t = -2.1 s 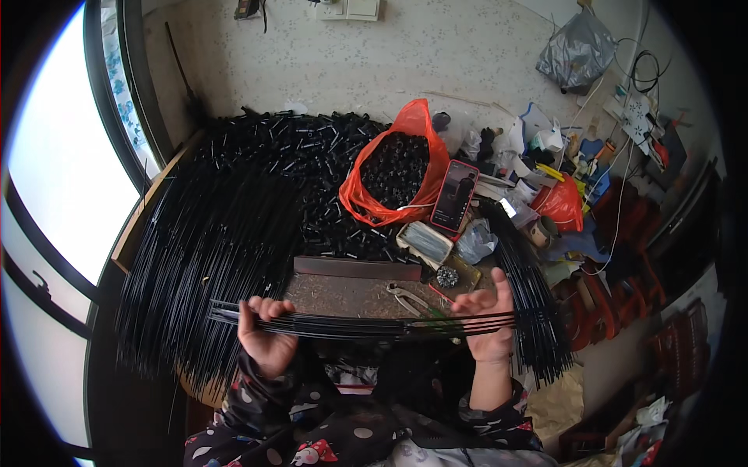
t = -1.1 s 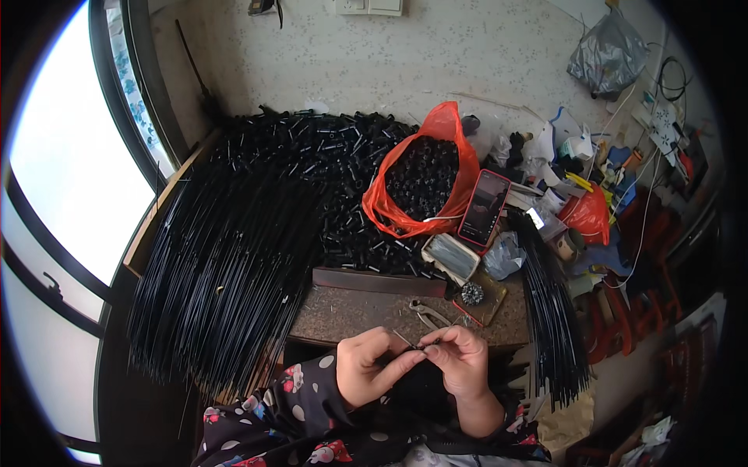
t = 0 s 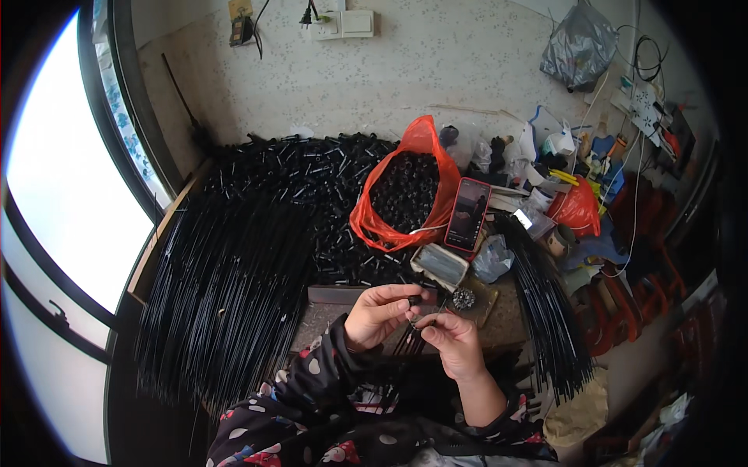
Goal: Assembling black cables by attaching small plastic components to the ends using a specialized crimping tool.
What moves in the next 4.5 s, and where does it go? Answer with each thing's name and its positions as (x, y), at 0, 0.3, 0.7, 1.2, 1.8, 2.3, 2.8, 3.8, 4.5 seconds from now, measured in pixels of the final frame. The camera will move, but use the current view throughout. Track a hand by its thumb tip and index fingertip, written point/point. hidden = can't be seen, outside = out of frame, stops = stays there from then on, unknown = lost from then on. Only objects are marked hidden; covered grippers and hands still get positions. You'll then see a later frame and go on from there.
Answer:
bundle of thin black ribs: (409, 342) (380, 380) (369, 392) (388, 360) (405, 360) (405, 362) (385, 371) (330, 365) (323, 351)
small black plastic cap: (415, 300) (389, 355) (381, 369) (400, 341) (409, 341) (407, 346) (388, 357) (328, 356) hidden
green-handled pincers: (418, 331) (418, 331) (418, 331) (418, 331) (418, 331) (418, 331) (418, 331) (418, 331) (395, 364)
left hand: (404, 298)/(415, 289) (370, 354)/(377, 343) (366, 365)/(374, 361) (376, 351)/(374, 341) (390, 348)/(387, 340) (397, 362)/(391, 347) (391, 366)/(397, 351) (354, 359)/(354, 361) (311, 319)/(344, 312)
right hand: (426, 330)/(423, 321) (395, 361)/(395, 347) (388, 374)/(389, 358) (402, 356)/(392, 338) (411, 352)/(411, 332) (410, 355)/(406, 335) (394, 366)/(405, 344) (426, 370)/(429, 353) (429, 396)/(437, 385)

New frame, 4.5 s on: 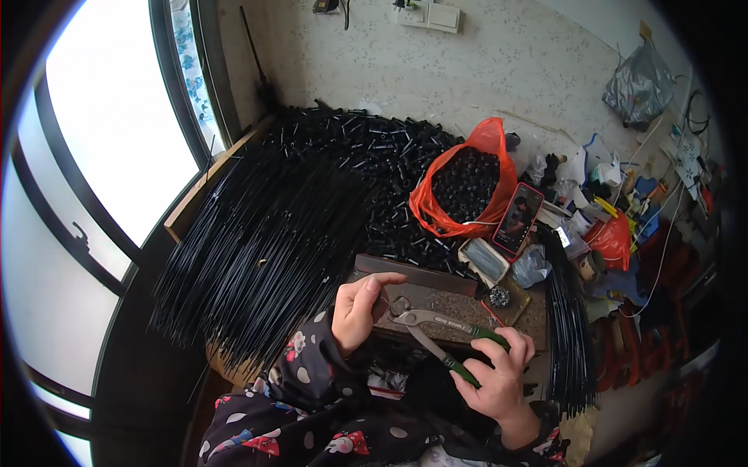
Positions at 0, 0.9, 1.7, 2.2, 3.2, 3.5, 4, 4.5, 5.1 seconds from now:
bundle of thin black ribs: (374, 313) (366, 307) (380, 315) (386, 319) (403, 319) (400, 322) (402, 334) (405, 332) (435, 338)
small black plastic cap: hidden (365, 297) (379, 301) (385, 306) (403, 312) (400, 315) (403, 326) (407, 324) (435, 331)
green-handled pincers: (442, 336) (416, 357) (442, 338) (424, 352) (478, 286) (498, 279) (546, 269) (539, 271) (550, 292)
left hand: (372, 277)/(401, 279) (384, 295)/(399, 291) (418, 339)/(413, 290) (426, 325)/(422, 298) (438, 328)/(431, 296) (433, 328)/(430, 303) (434, 339)/(434, 319) (438, 336)/(438, 323) (464, 352)/(460, 297)
right hand: (461, 376)/(472, 366) (426, 393)/(419, 390) (452, 361)/(465, 329) (435, 389)/(420, 362) (497, 305)/(497, 297) (505, 299)/(514, 292) (520, 293)/(526, 291) (514, 296)/(521, 293) (488, 317)/(499, 310)

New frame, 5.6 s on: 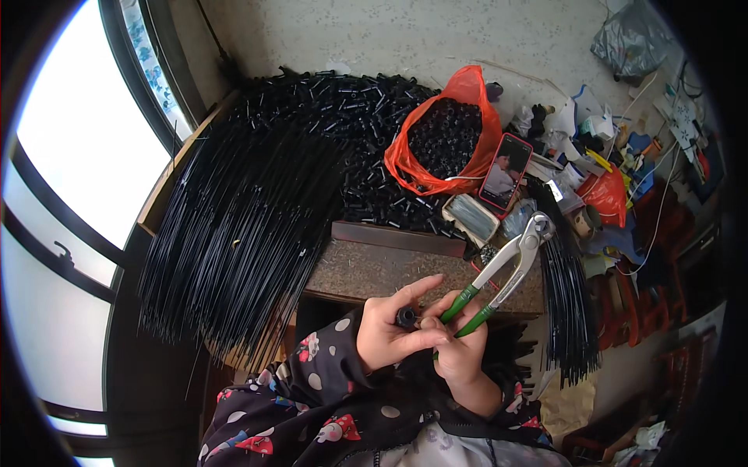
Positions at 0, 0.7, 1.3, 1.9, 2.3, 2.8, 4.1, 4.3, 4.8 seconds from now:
bundle of thin black ribs: (406, 325) (370, 310) (365, 303) (346, 302) (346, 306) (291, 305) (347, 291) (329, 301) (360, 324)
small black plastic cap: (406, 316) (368, 301) (362, 294) (343, 292) (343, 297) (283, 297) (346, 282) (329, 294) (235, 266)
green-handled pincers: (499, 273) (475, 259) (420, 333) (403, 334) (402, 337) (369, 321) (411, 303) (437, 281) (446, 278)
left hand: (445, 337)/(435, 274) (408, 321)/(408, 260) (406, 306)/(398, 279) (391, 300)/(381, 273) (396, 311)/(381, 288) (336, 306)/(316, 303) (385, 286)/(377, 268) (348, 283)/(359, 289) (204, 256)/(265, 265)
right hand: (430, 321)/(441, 305) (434, 320)/(440, 309) (434, 374)/(416, 352) (414, 357)/(410, 323) (406, 361)/(403, 328) (482, 286)/(482, 276) (414, 317)/(411, 294) (435, 295)/(455, 286) (407, 354)/(416, 303)

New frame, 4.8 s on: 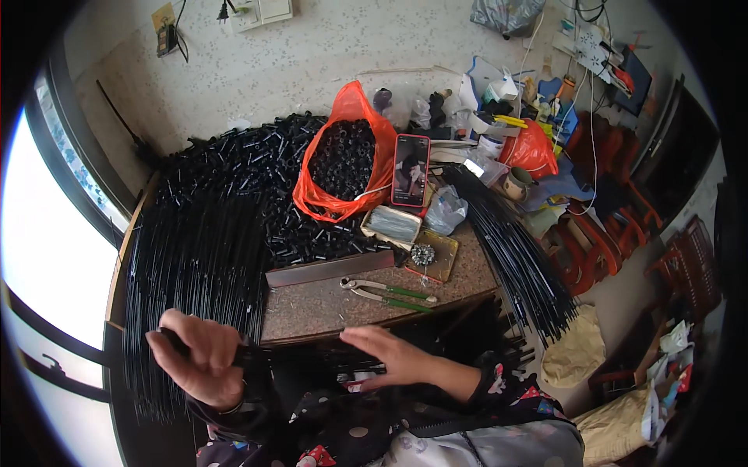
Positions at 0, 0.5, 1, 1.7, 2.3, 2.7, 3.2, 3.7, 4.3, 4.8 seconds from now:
bundle of thin black ribs: (280, 360) (507, 227) hidden hidden hidden hidden hidden hidden hidden hidden
handful of thin black ribs: hidden hidden hidden hidden hidden hidden (162, 275) (122, 280) (235, 199) (269, 223)
left hand: (147, 336)/(192, 332) (240, 319)/(264, 310) (254, 318)/(270, 321) (263, 335)/(274, 337) (184, 303)/(182, 303) (180, 294)/(178, 292) (168, 294)/(165, 292) (134, 284)/(128, 301) (250, 198)/(253, 207) (248, 229)/(278, 226)
right hand: (363, 372)/(352, 325) (515, 243)/(528, 224) (429, 270)/(437, 270) (434, 250)/(432, 255) (399, 305)/(390, 292) (406, 304)/(398, 291) (404, 306)/(397, 293) (400, 307)/(395, 294) (412, 304)/(410, 291) (333, 335)/(326, 312)

